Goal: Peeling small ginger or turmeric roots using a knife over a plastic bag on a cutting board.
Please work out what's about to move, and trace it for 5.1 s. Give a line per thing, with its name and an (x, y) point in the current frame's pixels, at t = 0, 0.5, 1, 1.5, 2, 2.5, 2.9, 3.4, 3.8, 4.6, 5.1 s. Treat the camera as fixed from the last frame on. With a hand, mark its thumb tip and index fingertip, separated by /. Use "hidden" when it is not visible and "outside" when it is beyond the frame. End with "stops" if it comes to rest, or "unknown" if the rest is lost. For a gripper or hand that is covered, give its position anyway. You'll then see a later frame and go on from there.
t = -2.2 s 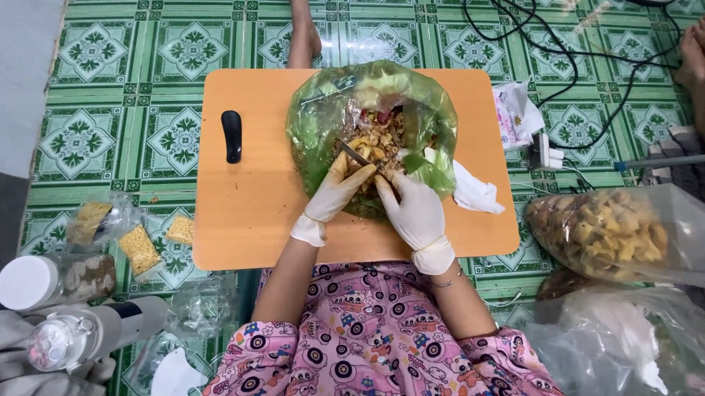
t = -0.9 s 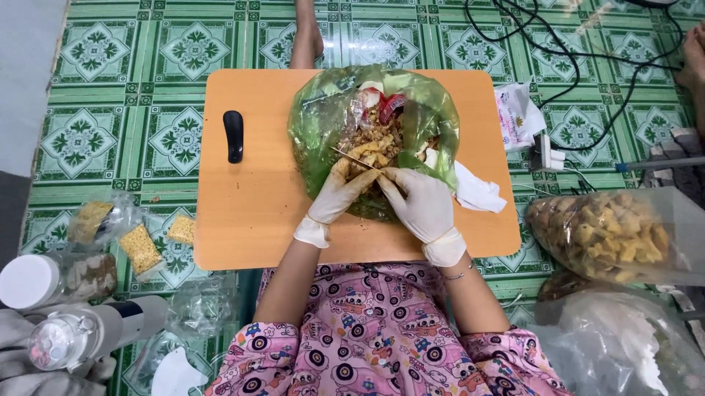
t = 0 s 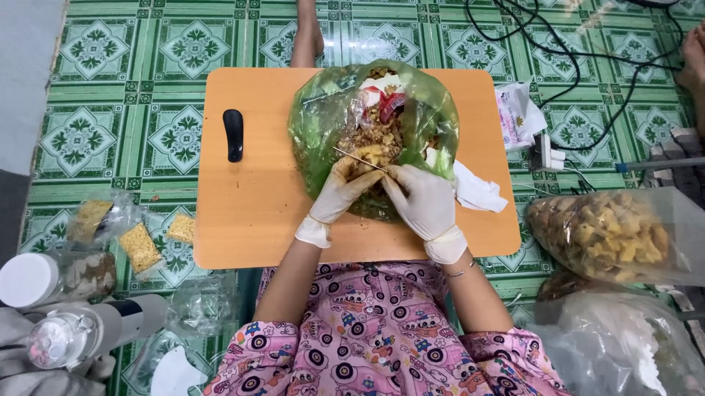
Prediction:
small knife with yellow handle: (373, 166) (405, 152) (389, 162) (371, 171) (374, 171) (373, 168) (372, 169) (373, 170) (381, 165) (374, 169) (384, 162)
partly peeled ginger root: (365, 164) (366, 162) (359, 156) stops
left hand: (380, 175)/(378, 152) (388, 182)/(381, 147) (367, 170)/(363, 139) (363, 181)/(358, 142) (372, 176)/(360, 138) (376, 179)/(363, 144) (371, 177)/(359, 141) (372, 178)/(365, 154) (370, 177)/(367, 144) (369, 174)/(368, 146) (371, 171)/(372, 152)
right hand: (384, 179)/(387, 176) (398, 164)/(398, 160) (396, 173)/(395, 175) (380, 183)/(386, 185) (380, 182)/(384, 179) (380, 181)/(384, 180) (381, 180)/(385, 174) (379, 181)/(384, 179) (385, 176)/(388, 169) (380, 183)/(382, 180) (387, 175)/(390, 178)

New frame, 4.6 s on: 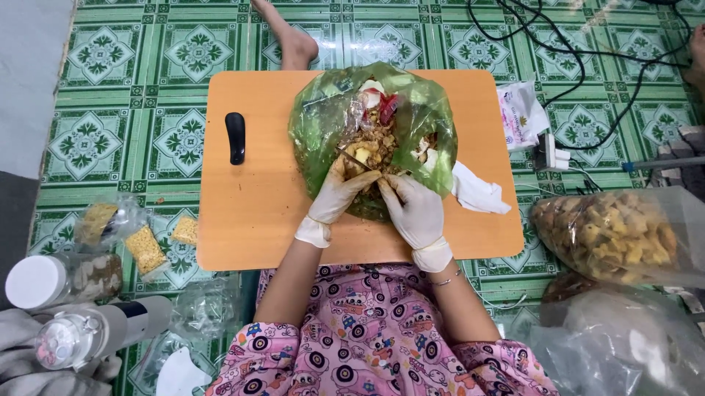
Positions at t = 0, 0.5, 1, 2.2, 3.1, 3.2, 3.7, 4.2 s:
small knife with yellow handle: (374, 172) (384, 165) (379, 173) (386, 167) (383, 166) (384, 168) (380, 172) (393, 162)
left hand: (370, 177)/(368, 149) (372, 173)/(372, 154) (364, 178)/(364, 162) (376, 179)/(372, 168) (366, 178)/(369, 164) (367, 178)/(371, 164) (381, 181)/(373, 166) (382, 186)/(372, 149)
right hand: (381, 186)/(383, 183) (387, 178)/(391, 180) (383, 183)/(388, 183) (390, 179)/(393, 182) (389, 177)/(390, 178) (388, 179)/(389, 180) (385, 180)/(390, 180) (396, 171)/(397, 171)

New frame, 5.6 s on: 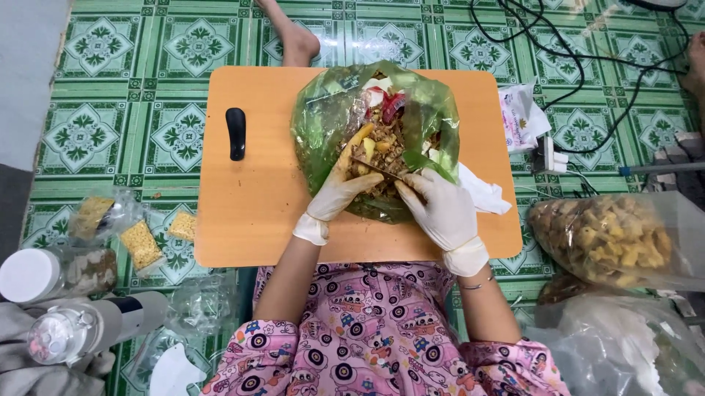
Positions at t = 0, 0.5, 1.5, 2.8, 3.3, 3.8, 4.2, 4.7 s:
partly peeled ginger root: (366, 153) (367, 157) (366, 156) (371, 159) (373, 162) (374, 169) (366, 160) (369, 153)
left hand: (377, 178)/(368, 127) (380, 171)/(376, 141) (382, 178)/(373, 138) (384, 185)/(384, 139) (389, 182)/(381, 146) (382, 181)/(385, 157) (383, 177)/(375, 133) (375, 159)/(378, 136)

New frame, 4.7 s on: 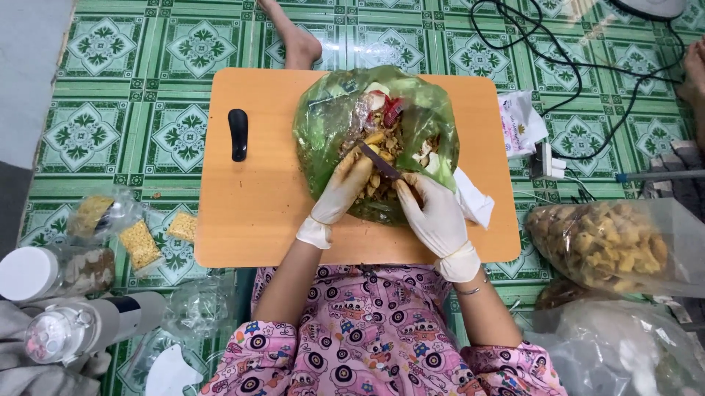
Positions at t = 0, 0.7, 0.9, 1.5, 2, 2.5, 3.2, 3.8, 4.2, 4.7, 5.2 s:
small knife with yellow handle: (397, 176) (399, 185) (400, 185) (399, 179) (397, 182) (392, 177) (387, 181) (382, 170) (388, 180) stops
partly peeled ginger root: (369, 155) (371, 165) (372, 170) (369, 167) (372, 163) (367, 159) (370, 170) (365, 175) (371, 169) stops
left hand: (375, 162)/(378, 139) (376, 176)/(381, 158) (377, 179)/(380, 163) (379, 183)/(377, 155) (377, 182)/(380, 158) (384, 184)/(380, 152) (388, 185)/(386, 151) (384, 182)/(385, 167) (387, 189)/(384, 156) (381, 182)/(385, 174) (387, 189)/(382, 160)
right hand: (398, 186)/(401, 190) (408, 198)/(415, 197) (410, 199)/(413, 196) (400, 191)/(408, 193) (402, 195)/(410, 193) (396, 192)/(399, 189) (394, 188)/(400, 182) (394, 181)/(397, 171) (394, 185)/(403, 180) stops

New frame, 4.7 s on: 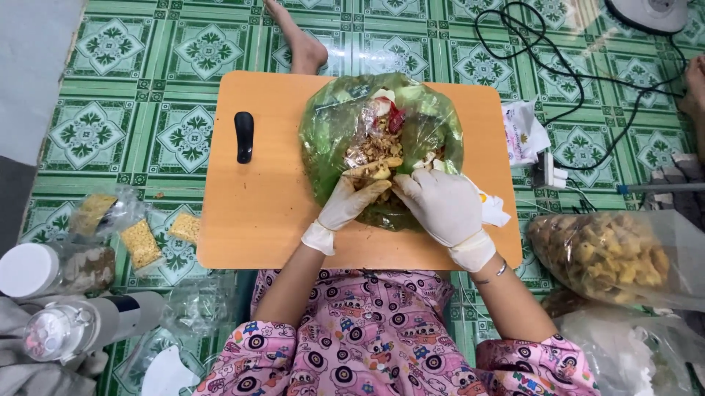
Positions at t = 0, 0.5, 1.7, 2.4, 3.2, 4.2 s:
small knife with yellow handle: (392, 180) (392, 184) (398, 183) (383, 260) (353, 228) (498, 178)
partly peeled ginger root: (378, 174) (374, 172) (376, 163) (403, 160) (388, 157) (378, 152)
left hand: (386, 187)/(389, 179) (392, 194)/(387, 165) (371, 170)/(385, 157) (416, 168)/(409, 167) (404, 167)/(396, 145) (395, 172)/(385, 146)
right hand: (402, 190)/(407, 183) (397, 190)/(405, 187) (404, 197)/(404, 191) (387, 265)/(372, 235) (382, 275)/(345, 206) (505, 180)/(484, 176)

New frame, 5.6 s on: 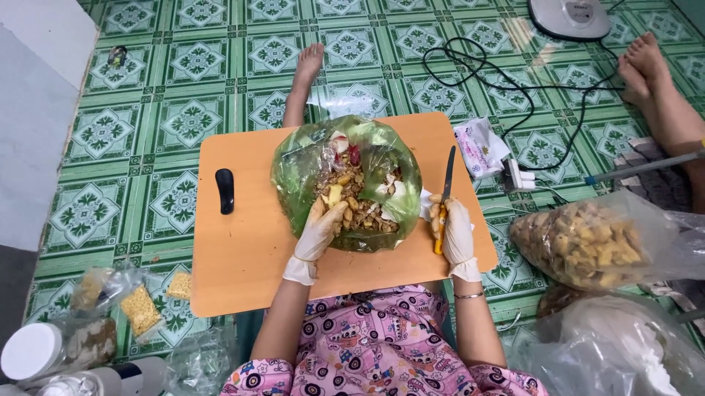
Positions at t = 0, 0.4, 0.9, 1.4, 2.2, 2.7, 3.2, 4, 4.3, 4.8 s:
small knife with yellow handle: (444, 201) (445, 201) (452, 201) (445, 198) (399, 205) (350, 221) (351, 224) (353, 227) (354, 225) (356, 222)
left hand: (344, 204)/(343, 189) (343, 207)/(342, 193) (330, 200)/(333, 193) (313, 190)/(338, 176) (314, 194)/(329, 178) (332, 207)/(337, 191) (349, 218)/(343, 186) stops
right hand: (448, 202)/(432, 200) (450, 204)/(434, 201) (454, 202)/(443, 204) (446, 201)/(443, 201) (403, 222)/(400, 216) (356, 236)/(356, 231) (358, 237)/(358, 230) (357, 239)/(354, 233) (359, 239)/(359, 231) (362, 236)/(360, 227)

